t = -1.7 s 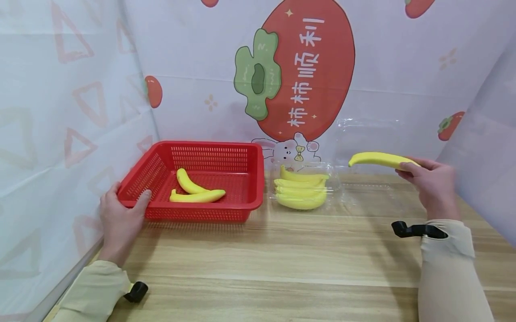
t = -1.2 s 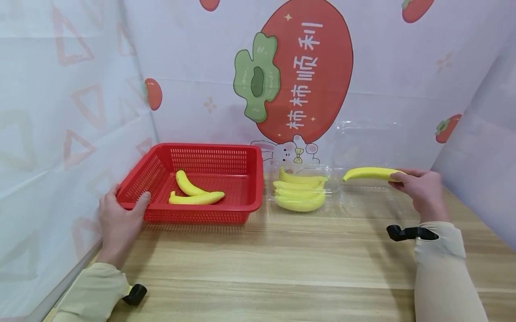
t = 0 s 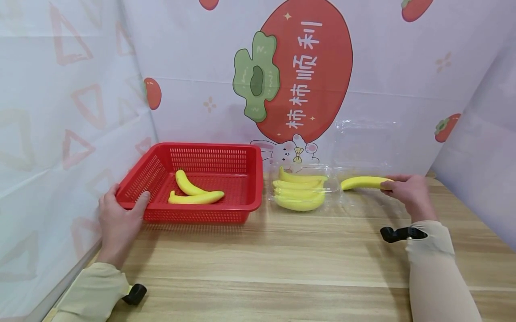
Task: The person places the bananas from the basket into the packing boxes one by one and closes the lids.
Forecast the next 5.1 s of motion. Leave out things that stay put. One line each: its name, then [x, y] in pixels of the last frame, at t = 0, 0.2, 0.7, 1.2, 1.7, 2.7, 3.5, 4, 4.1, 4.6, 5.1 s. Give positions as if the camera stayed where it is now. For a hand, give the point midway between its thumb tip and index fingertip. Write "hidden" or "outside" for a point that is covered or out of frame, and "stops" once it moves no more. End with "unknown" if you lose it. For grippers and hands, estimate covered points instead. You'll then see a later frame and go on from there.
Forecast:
right hand: [387, 182] [386, 186] [384, 185] [384, 183] [383, 181] [385, 159] [380, 160] [372, 158] [370, 159] [363, 157] [355, 154]

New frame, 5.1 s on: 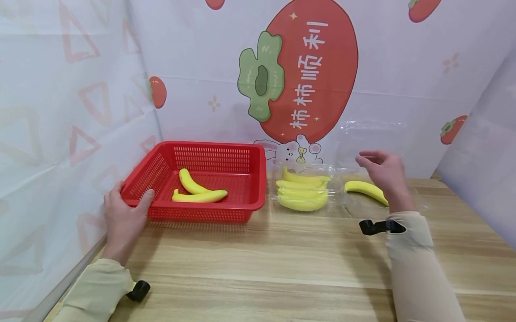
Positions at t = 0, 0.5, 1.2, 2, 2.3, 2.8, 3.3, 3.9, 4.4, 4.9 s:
right hand: [359, 155] [348, 153] [330, 150] [307, 148] [298, 147] [284, 147] [267, 147] [248, 149] [233, 153] [219, 155]

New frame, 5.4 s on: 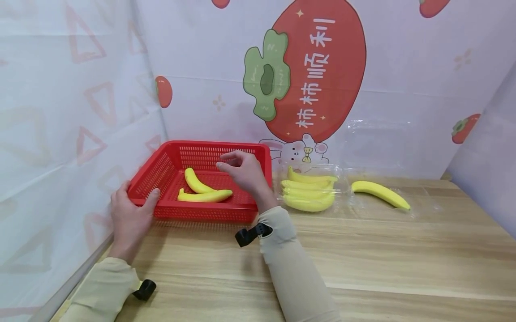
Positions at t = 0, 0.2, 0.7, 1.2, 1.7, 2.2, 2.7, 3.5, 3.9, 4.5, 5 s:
right hand: [217, 162] [218, 165] [217, 176] [213, 187] [211, 194] [213, 197] [215, 200] [215, 207] stops

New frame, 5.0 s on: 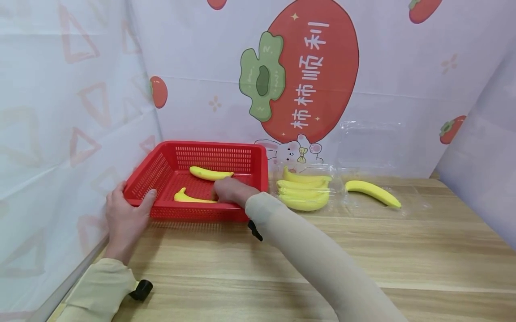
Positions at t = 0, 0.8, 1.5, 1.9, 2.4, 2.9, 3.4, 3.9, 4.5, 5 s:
yellow banana: [197, 200] [197, 198] [198, 187] [200, 175] [216, 162] [220, 162] [222, 162] [224, 160] [232, 158] [246, 154]
right hand: [210, 210] [208, 208] [203, 183] [210, 169] [231, 157] [239, 155] [239, 156] [241, 155] [247, 152] [260, 149]

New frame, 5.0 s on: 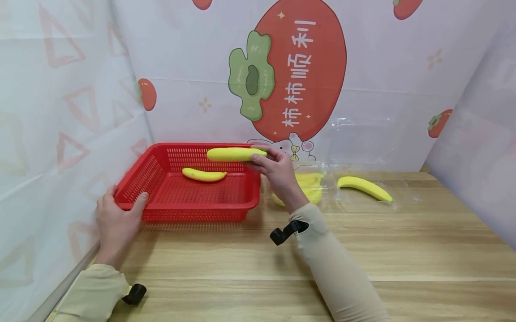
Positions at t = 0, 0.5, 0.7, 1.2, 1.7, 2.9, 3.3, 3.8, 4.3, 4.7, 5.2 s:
yellow banana: [236, 154] [253, 150] [260, 149] [279, 146] [299, 145] [352, 147] [366, 144] [378, 144] [379, 146] [383, 147] [382, 155]
right hand: [251, 149] [267, 146] [275, 146] [295, 144] [315, 143] [371, 148] [388, 146] [400, 146] [402, 149] [406, 151] [403, 158]

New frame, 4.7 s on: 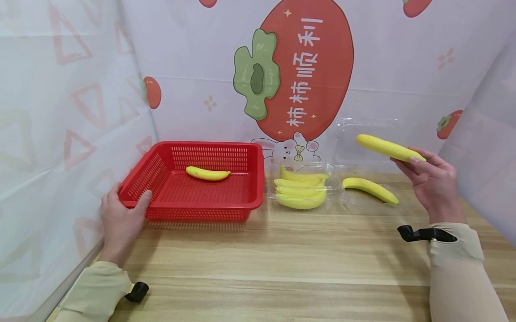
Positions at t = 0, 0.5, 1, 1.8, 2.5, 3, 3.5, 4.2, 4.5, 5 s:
yellow banana: [390, 148] [389, 156] [379, 169] [377, 174] [377, 176] [373, 180] [368, 189] [376, 201] stops
right hand: [413, 152] [411, 159] [399, 170] [397, 172] [396, 175] [391, 180] [382, 187] [381, 186] [381, 180] [380, 178]

